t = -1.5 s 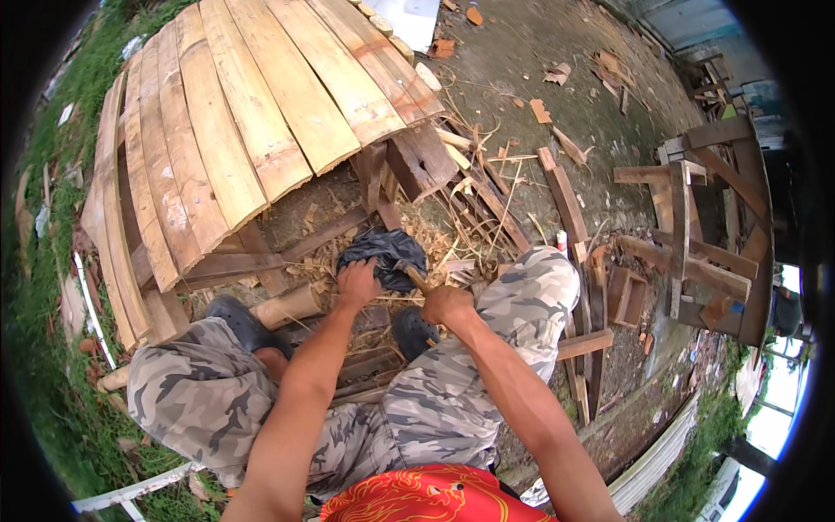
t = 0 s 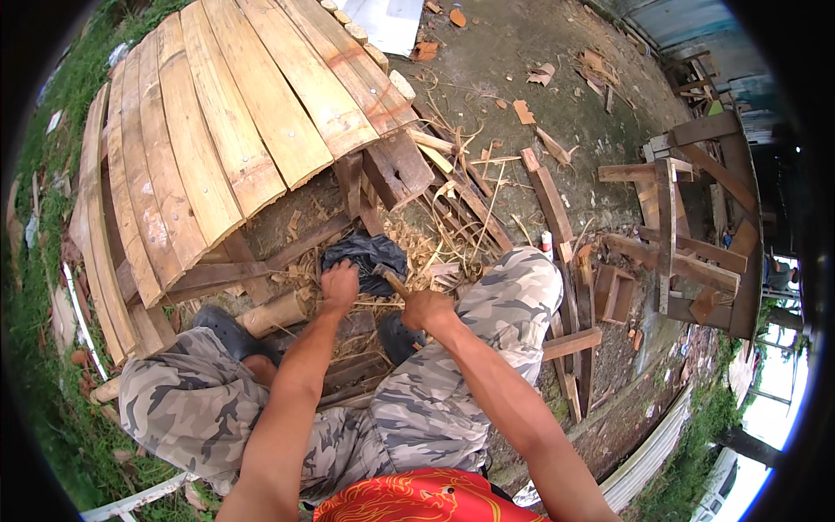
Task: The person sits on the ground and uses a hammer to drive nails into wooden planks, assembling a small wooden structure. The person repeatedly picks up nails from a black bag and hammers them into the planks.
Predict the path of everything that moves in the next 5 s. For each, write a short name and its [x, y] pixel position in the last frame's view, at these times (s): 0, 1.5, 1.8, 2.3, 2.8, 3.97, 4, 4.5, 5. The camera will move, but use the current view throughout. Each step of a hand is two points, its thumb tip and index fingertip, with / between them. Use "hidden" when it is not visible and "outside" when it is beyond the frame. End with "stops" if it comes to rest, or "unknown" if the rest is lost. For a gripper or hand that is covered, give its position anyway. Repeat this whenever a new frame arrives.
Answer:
claw hammer with wooden handle: [398, 286] [364, 295] [375, 284] [379, 286] [363, 291] [373, 300] [373, 301] [348, 280] [271, 257]
small metal nail: hidden [369, 336] [374, 336] [369, 338] [326, 355] [158, 232] stops
left hand: [355, 273]/[354, 272] [359, 333]/[371, 331] [367, 337]/[378, 332] [361, 341]/[368, 332] [325, 356]/[329, 350] [155, 247]/[156, 234] [156, 247]/[157, 234] [148, 245]/[151, 235] [149, 242]/[152, 231]
right hand: [410, 314]/[414, 306] [375, 330]/[394, 335] [375, 338]/[387, 324] [373, 341]/[386, 328] [359, 343]/[377, 333] [365, 367]/[382, 358] [364, 368]/[381, 359] [346, 360]/[353, 347] [304, 371]/[312, 325]

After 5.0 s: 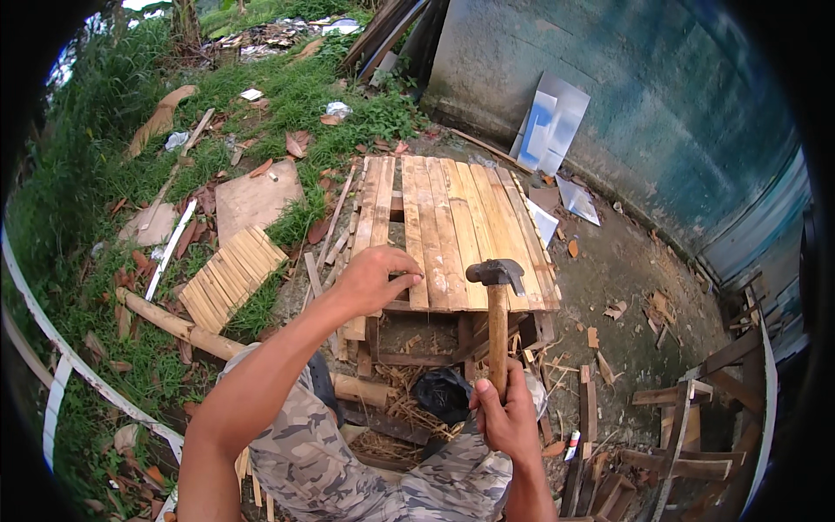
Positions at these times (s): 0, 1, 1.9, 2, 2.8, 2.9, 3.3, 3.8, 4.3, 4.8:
claw hammer with wooden handle: [497, 326] [475, 294] [466, 291] [464, 292] [474, 301] [477, 309] [483, 327] [477, 317] [468, 312] [447, 314]
small metal nail: [421, 277] [421, 278] [417, 278] [417, 279] [419, 278] [416, 279] [421, 226] [420, 277] stops
left hand: [417, 280]/[415, 276] [416, 284]/[417, 276] [412, 283]/[413, 274] [412, 283]/[412, 273] [413, 282]/[413, 272] [411, 282]/[413, 275] [426, 231]/[417, 221] [415, 286]/[411, 276] [413, 290]/[414, 281] [413, 290]/[413, 283]
right hand: [480, 380]/[483, 368] [469, 353]/[478, 330] [465, 357]/[475, 334] [464, 357]/[474, 334] [473, 359]/[481, 349] [473, 364]/[482, 353] [476, 377]/[485, 365] [471, 369]/[480, 356] [461, 360]/[470, 350] [456, 364]/[462, 342]

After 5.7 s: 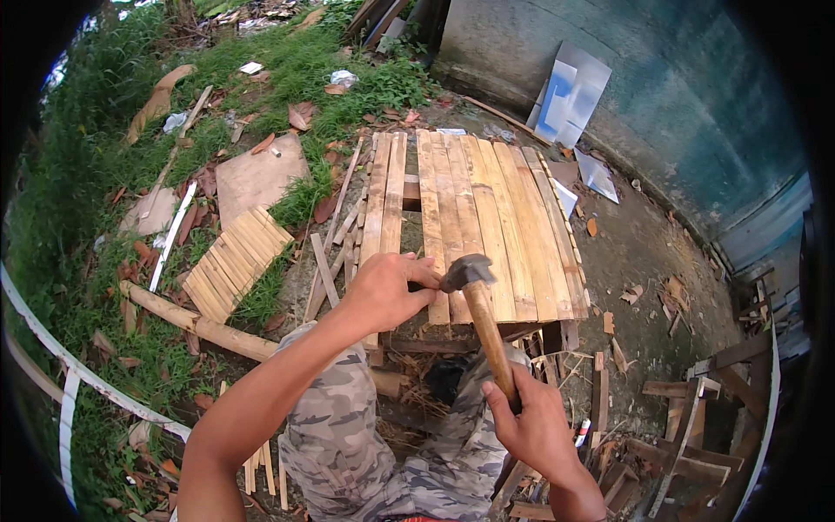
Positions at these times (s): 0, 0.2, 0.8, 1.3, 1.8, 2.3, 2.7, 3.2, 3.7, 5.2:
claw hammer with wooden handle: [487, 329] [521, 316] [486, 330] [499, 325] [504, 331] [490, 320] [495, 318] [489, 322] [487, 326] [492, 319]
right hand: [488, 392]/[499, 370] [502, 377]/[513, 359] [490, 392]/[500, 365] [492, 387]/[502, 363] [500, 389]/[510, 373] [491, 390]/[502, 362] [490, 386]/[500, 361] [486, 388]/[499, 366] [491, 387]/[504, 361] [493, 385]/[503, 365]

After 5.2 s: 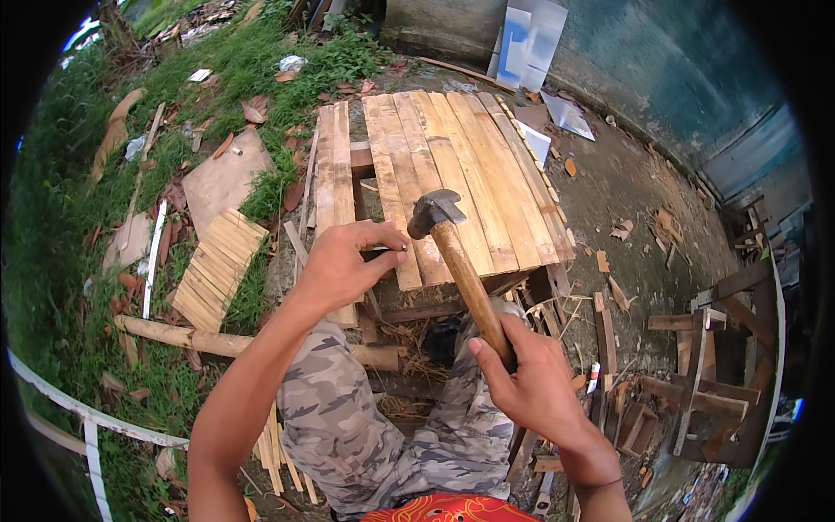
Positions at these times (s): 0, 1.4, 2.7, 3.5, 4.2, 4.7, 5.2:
claw hammer with wooden handle: [465, 277] [495, 269] [515, 240] [510, 252] [509, 217] [499, 229] [460, 275]
left hand: [399, 259]/[400, 246] [397, 256]/[398, 247] [414, 169]/[391, 140] stops
right hand: [478, 348]/[486, 324] [495, 349]/[504, 333] [496, 331]/[501, 308] [485, 339]/[494, 318] [507, 323]/[521, 304] [489, 306]/[506, 299] [482, 330]/[503, 322]

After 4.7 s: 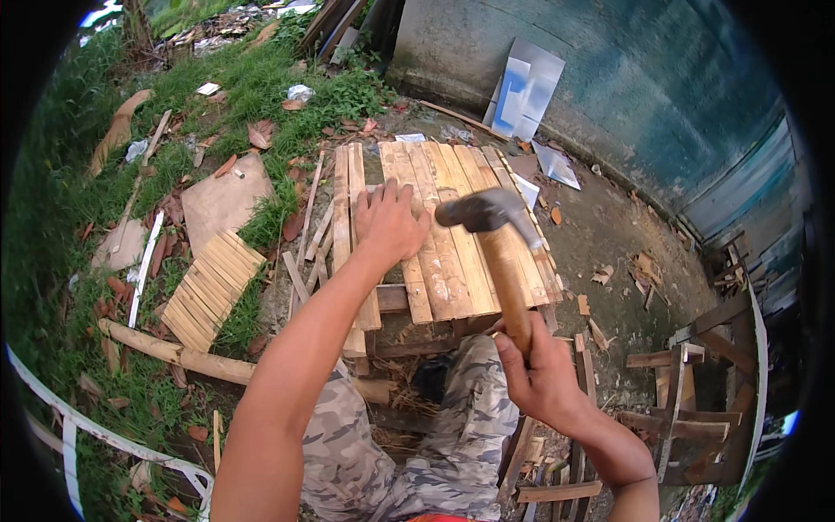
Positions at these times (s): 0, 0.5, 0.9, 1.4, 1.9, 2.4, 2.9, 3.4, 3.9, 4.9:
claw hammer with wooden handle: [505, 274] [466, 312] [475, 308] [503, 318] [575, 343] [557, 286] [578, 274] [582, 280] [570, 287] [609, 316]
thin grayish wooden slat: [296, 278] [296, 278] [296, 278] [296, 278] [296, 278] [296, 278] [296, 278] [296, 278] [286, 260] [313, 303]
left hand: [423, 214]/[404, 187] [423, 213]/[404, 186] [420, 210]/[402, 183] [418, 208]/[398, 185] [379, 189]/[377, 181] [378, 183]/[370, 176] [309, 315]/[303, 320] [329, 339]/[316, 340] [300, 297]/[301, 304] [342, 355]/[339, 356]
right hand: [495, 339]/[508, 333] [484, 360]/[502, 354] [483, 357]/[501, 358] [497, 368]/[505, 364] [557, 385]/[555, 390] [551, 325]/[549, 333] [564, 304]/[564, 311] [568, 305]/[567, 315] [558, 318]/[556, 330] [597, 334]/[590, 343]

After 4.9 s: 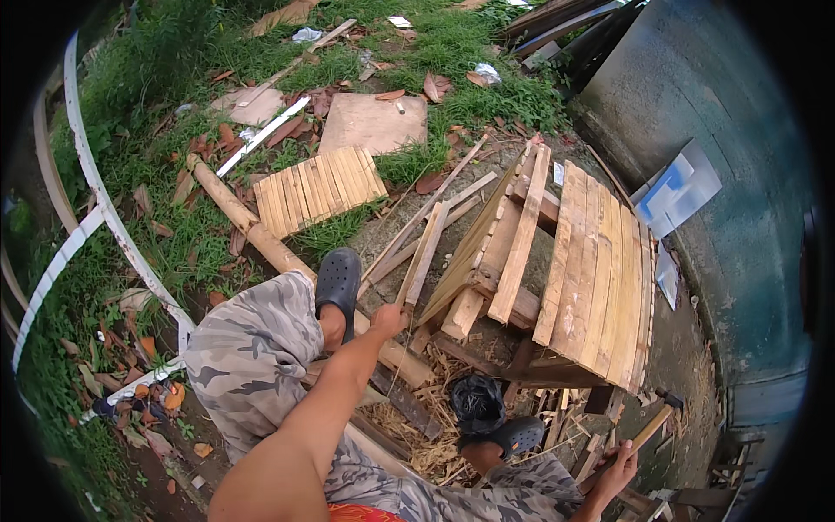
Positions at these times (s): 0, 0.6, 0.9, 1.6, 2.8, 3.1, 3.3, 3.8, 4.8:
claw hammer with wooden handle: [648, 431] [648, 408] [649, 411] [645, 414] [648, 417] [646, 424] [646, 432] [641, 467] [652, 453]
thin grayish wooden slat: [427, 256] [424, 228] [389, 215] [399, 232] [399, 232] [399, 232] [399, 232] [399, 232] hidden
pair of tan wooden slats: [416, 261] [416, 261] [416, 261] [422, 252] [422, 187] [500, 116] [621, 195] [631, 438] [465, 330]
left hand: [403, 317]/[398, 316] [404, 291]/[395, 277] [394, 282]/[381, 264] [409, 303]/[400, 292] [402, 224]/[393, 223] [462, 175]/[446, 155] [561, 228]/[547, 195] [518, 451]/[546, 423] [418, 355]/[426, 332]
right hand: [630, 440]/[619, 444] [633, 419]/[620, 428] [635, 421]/[622, 426] [631, 424]/[620, 427] [633, 431]/[618, 431] [632, 437]/[616, 437] [634, 442]/[617, 442] [642, 466]/[628, 462] [644, 458]/[628, 455]

